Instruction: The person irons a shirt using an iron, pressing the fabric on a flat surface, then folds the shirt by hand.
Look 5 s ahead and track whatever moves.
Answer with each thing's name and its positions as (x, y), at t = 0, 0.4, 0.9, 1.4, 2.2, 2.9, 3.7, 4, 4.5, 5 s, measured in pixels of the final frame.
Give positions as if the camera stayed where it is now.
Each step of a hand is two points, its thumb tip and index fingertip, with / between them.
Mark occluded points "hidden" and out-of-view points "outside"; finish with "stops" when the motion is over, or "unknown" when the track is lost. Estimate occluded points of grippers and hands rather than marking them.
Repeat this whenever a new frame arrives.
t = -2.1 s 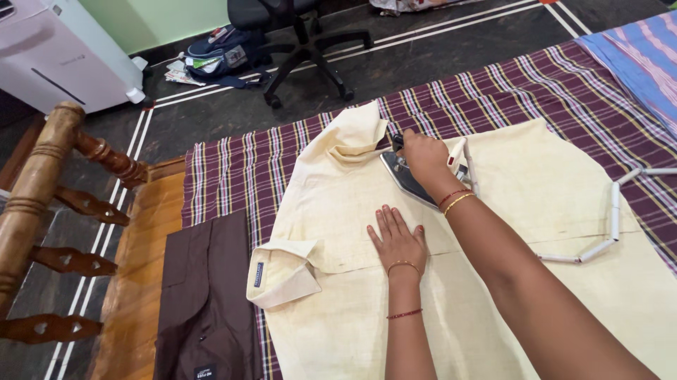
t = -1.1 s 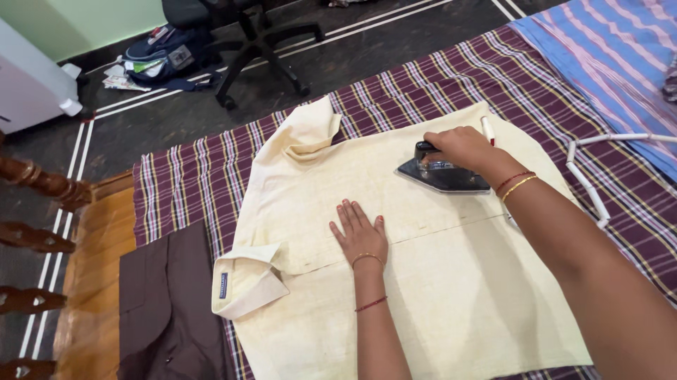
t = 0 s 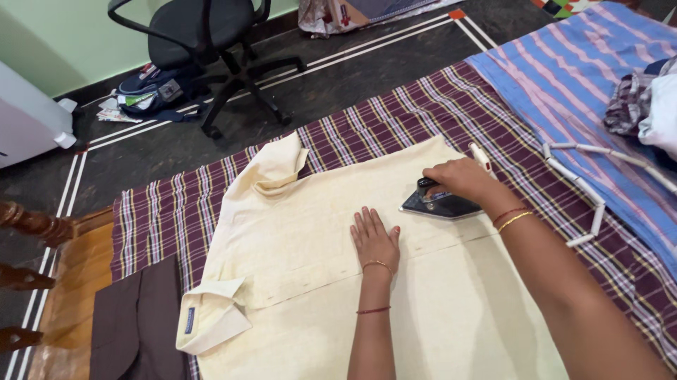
black and steel electric iron: (444, 198) (433, 186) (437, 178) (455, 171) (473, 168) (497, 174) (528, 197) (534, 206) (545, 229) (569, 234)
left hand: (397, 226)/(371, 208) (400, 229)/(375, 212) (397, 231)/(373, 214) (396, 231)/(373, 213) (396, 231)/(373, 213) (395, 231)/(372, 212) (442, 237)/(417, 214) (503, 266)/(482, 234) (502, 281)/(481, 247) (478, 281)/(457, 250)
right hand: (427, 196)/(435, 182) (414, 176)/(426, 163) (425, 149)/(437, 144) (447, 142)/(463, 136) (466, 140)/(483, 135) (485, 148)/(505, 139) (526, 170)/(548, 163) (536, 180)/(556, 176) (550, 208)/(568, 200) (472, 239)/(477, 213)

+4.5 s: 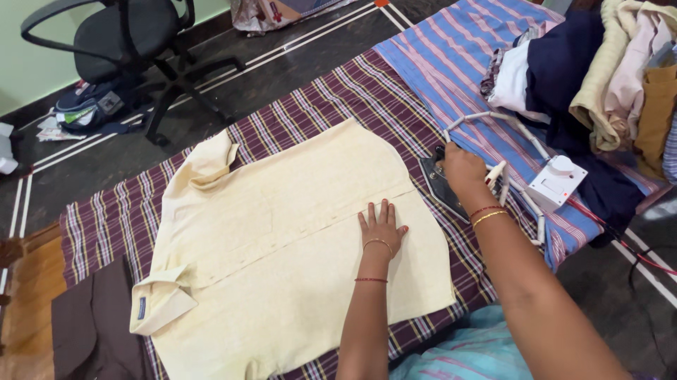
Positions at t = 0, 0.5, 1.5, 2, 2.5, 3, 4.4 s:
black and steel electric iron: (450, 184) (466, 187) stops
left hand: (406, 226)/(390, 203) (389, 230)/(373, 208) (226, 256)/(226, 266) (186, 278)/(193, 283) (191, 276)/(174, 275) (183, 274)/(135, 279) (198, 267)/(186, 269)
right hand: (439, 163)/(452, 155) (381, 197)/(382, 175) (322, 219)/(319, 211) (211, 285)/(197, 278) (213, 287)/(194, 284) (216, 283)/(196, 285) (222, 276)/(209, 277)

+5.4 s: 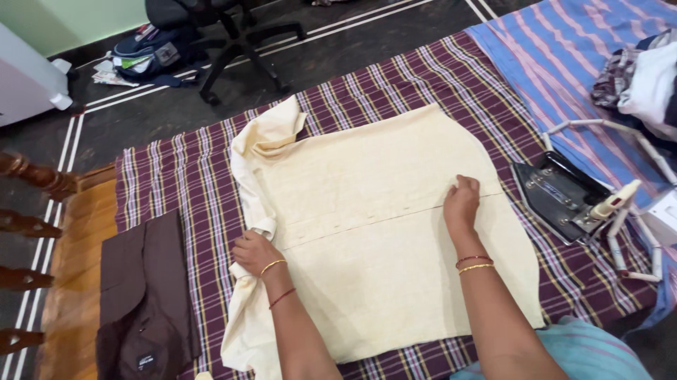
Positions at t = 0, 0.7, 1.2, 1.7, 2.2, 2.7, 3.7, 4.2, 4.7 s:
pale yellow long-sleeved shirt: (376, 223) (371, 226) (371, 225) (372, 224) (371, 225) (358, 200) (335, 177) (339, 190) (334, 196)
left hand: (249, 238)/(251, 240) (250, 243)/(247, 241) (248, 243)/(246, 242) (248, 249)/(242, 248) (247, 251)/(243, 248) (233, 230)/(222, 225) (247, 252)/(247, 248) (257, 290)/(269, 278) (294, 308)/(266, 293)
right hand: (453, 187)/(457, 177) (484, 191)/(502, 180) (481, 195)/(497, 182) (484, 188)/(490, 184) (484, 195)/(491, 185) (476, 168)/(477, 163) (470, 125)/(470, 122) (477, 134)/(470, 128) (481, 139)/(476, 139)

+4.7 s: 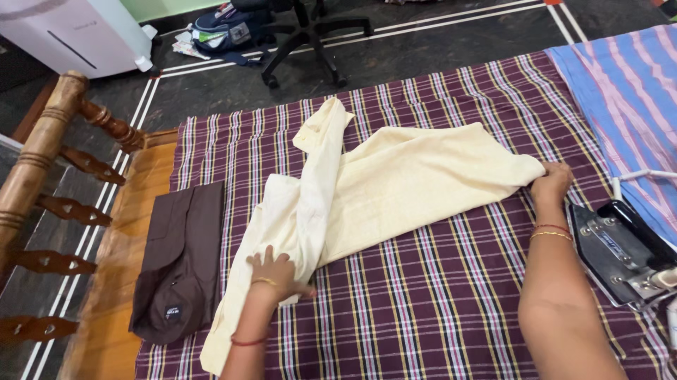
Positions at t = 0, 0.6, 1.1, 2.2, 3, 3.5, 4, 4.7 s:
left hand: (312, 299)/(289, 279) (473, 232)/(459, 200) (470, 234)/(457, 201) (370, 244)/(368, 226) (271, 287)/(235, 270) (248, 243)/(239, 237) (245, 218)/(239, 212) (249, 238)/(251, 232)
right hand: (543, 163)/(537, 162) (525, 158)/(540, 166) (527, 164)/(543, 156) (403, 201)/(400, 187) (324, 250)/(312, 247) (325, 252)/(317, 251) (265, 223)/(248, 195) (252, 158)/(253, 155)

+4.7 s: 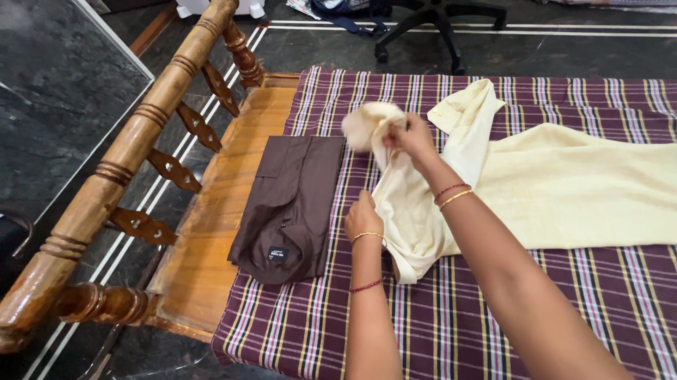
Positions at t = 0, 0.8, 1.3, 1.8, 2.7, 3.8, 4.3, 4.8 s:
pale yellow long-sleeved shirt: (508, 197) (521, 191) (527, 198) (527, 198) (531, 197) (526, 197) (519, 195) (516, 196)
left hand: (367, 209)/(369, 204) (419, 217)/(408, 218) (405, 265)/(401, 244) (396, 242)/(385, 238) (425, 230)/(411, 215) (378, 220)/(366, 224) (397, 226)/(372, 204) (382, 223)/(361, 211)
right hand: (390, 130)/(391, 126) (481, 183)/(481, 177) (435, 224)/(436, 208) (419, 271)/(418, 266) (411, 276)/(409, 264) (452, 247)/(454, 228) stops

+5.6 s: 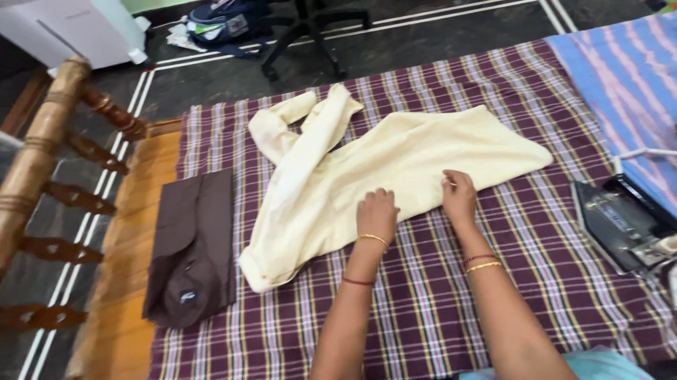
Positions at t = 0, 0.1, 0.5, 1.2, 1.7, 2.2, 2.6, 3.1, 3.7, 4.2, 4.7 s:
pale yellow long-sleeved shirt: (376, 177) (376, 177) (376, 172) (384, 163) (386, 166) (381, 163) (384, 164) (397, 163) (435, 209) (434, 220) (421, 217)
left hand: (397, 212)/(390, 201) (408, 214)/(402, 204) (410, 207)/(402, 208) (398, 163)/(386, 138) (396, 166)/(376, 148) (374, 138)/(367, 143) (387, 154)/(379, 150) (387, 186)/(390, 185) (424, 281)/(426, 281) (442, 299)/(438, 298) (365, 276)/(356, 270)
right hand: (445, 179)/(446, 171) (468, 172)/(471, 163) (527, 153)/(545, 145) (525, 158)/(532, 148) (480, 151)/(480, 132) (430, 139)/(421, 125) (414, 156)/(399, 139) (491, 172)/(487, 165) (544, 243)/(539, 241) (546, 248)/(542, 248) (395, 239)/(396, 221)

